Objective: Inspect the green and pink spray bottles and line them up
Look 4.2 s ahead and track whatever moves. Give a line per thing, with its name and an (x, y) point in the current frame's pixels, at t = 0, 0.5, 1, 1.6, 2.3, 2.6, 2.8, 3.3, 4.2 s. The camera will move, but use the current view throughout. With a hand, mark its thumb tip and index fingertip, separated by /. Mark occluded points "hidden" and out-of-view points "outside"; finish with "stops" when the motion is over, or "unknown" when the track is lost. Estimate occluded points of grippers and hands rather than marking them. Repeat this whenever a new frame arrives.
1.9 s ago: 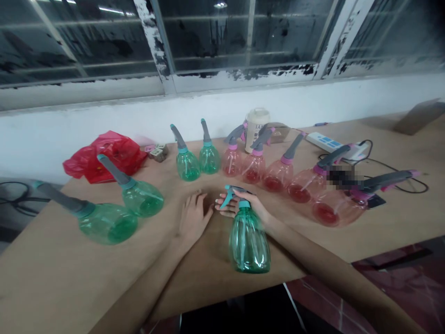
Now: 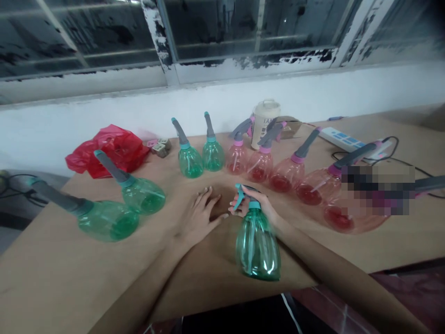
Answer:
green spray bottle: (257, 239) (257, 227) (258, 228) (256, 218) (257, 229) (256, 228) (256, 227) (256, 229) (172, 178)
left hand: (225, 215)/(220, 197) (207, 199)/(209, 188) (207, 198)/(204, 190) (212, 199)/(207, 192) (208, 199)/(205, 192) (208, 200)/(206, 193) (208, 200)/(205, 193) (209, 201)/(207, 194) (220, 213)/(219, 214)
right hand: (242, 188)/(238, 195) (249, 180)/(239, 187) (248, 181)/(244, 188) (256, 174)/(246, 181) (251, 179)/(246, 190) (253, 177)/(240, 187) (253, 175)/(241, 186) (254, 175)/(240, 186) (132, 163)/(140, 154)

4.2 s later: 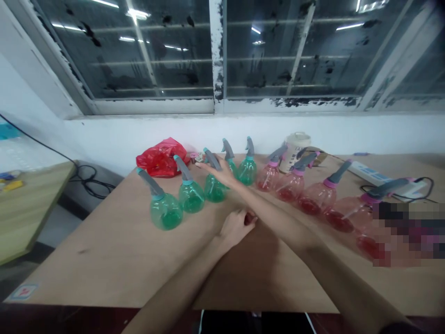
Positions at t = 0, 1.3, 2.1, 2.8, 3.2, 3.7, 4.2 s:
green spray bottle: (230, 161) (228, 170) (268, 210) (275, 222) (277, 229) (290, 236) (290, 233)
left hand: (255, 220)/(253, 221) (255, 221)/(254, 219) (251, 211)/(251, 200) (261, 220)/(263, 216) (241, 208)/(239, 204) (245, 212)/(244, 205) (246, 212)/(244, 204)
right hand: (200, 164)/(202, 159) (221, 158)/(226, 159) (273, 186)/(265, 184) (265, 192)/(256, 185) (260, 196)/(252, 191) (275, 190)/(266, 199) (278, 188)/(268, 199)

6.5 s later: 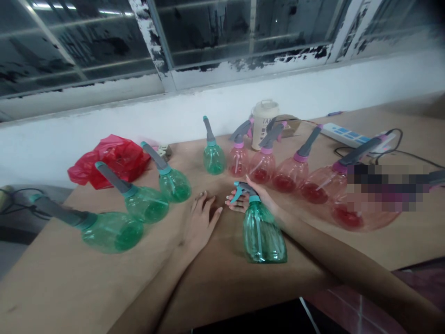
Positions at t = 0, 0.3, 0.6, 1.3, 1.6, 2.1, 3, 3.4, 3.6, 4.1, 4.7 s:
green spray bottle: (262, 226) (262, 227) (262, 227) (264, 227) (263, 227) (266, 231) (263, 227) (263, 227) (256, 225) (200, 178) (194, 171)
right hand: (246, 179)/(235, 190) (245, 180)/(234, 188) (246, 179)/(235, 188) (245, 179)/(235, 190) (245, 180)/(234, 188) (245, 181)/(238, 191) (245, 180)/(233, 188) (244, 180)/(234, 191) (243, 172)/(230, 185) (172, 158)/(179, 152) (171, 154)/(178, 146)

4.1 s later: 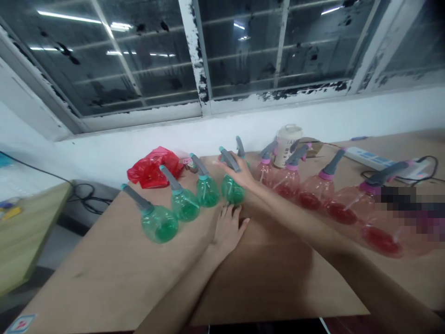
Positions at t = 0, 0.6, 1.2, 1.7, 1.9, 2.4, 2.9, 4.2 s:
green spray bottle: (232, 184) (225, 178) (226, 174) stops
green spray bottle: (241, 153) (241, 153) (241, 153) (239, 164) (239, 142) (275, 208) (266, 219) (285, 231)
left hand: (247, 218)/(241, 209) (246, 220)/(240, 209) (245, 218)/(240, 208) (245, 219)/(239, 208) (246, 220)/(241, 209) (246, 217)/(242, 205) (268, 237)/(252, 201) (242, 211)/(240, 204)
right hand: (217, 164)/(220, 160) (212, 162)/(216, 156) (236, 147)/(238, 144) (230, 139)/(237, 134) (239, 122)/(244, 110) (260, 181)/(256, 168) (255, 198)/(251, 182) (266, 190)/(260, 197)

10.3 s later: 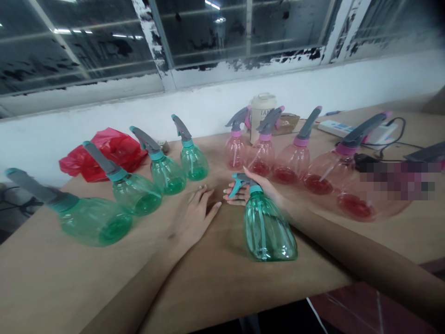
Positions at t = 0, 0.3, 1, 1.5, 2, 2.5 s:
green spray bottle: (268, 221) (270, 229) (267, 222) (267, 233) (220, 160) (215, 158)
right hand: (244, 171)/(234, 182) (242, 177)/(239, 183) (244, 171)/(234, 183) (243, 171)/(234, 185) (202, 126)/(206, 121) (199, 132)/(204, 129)

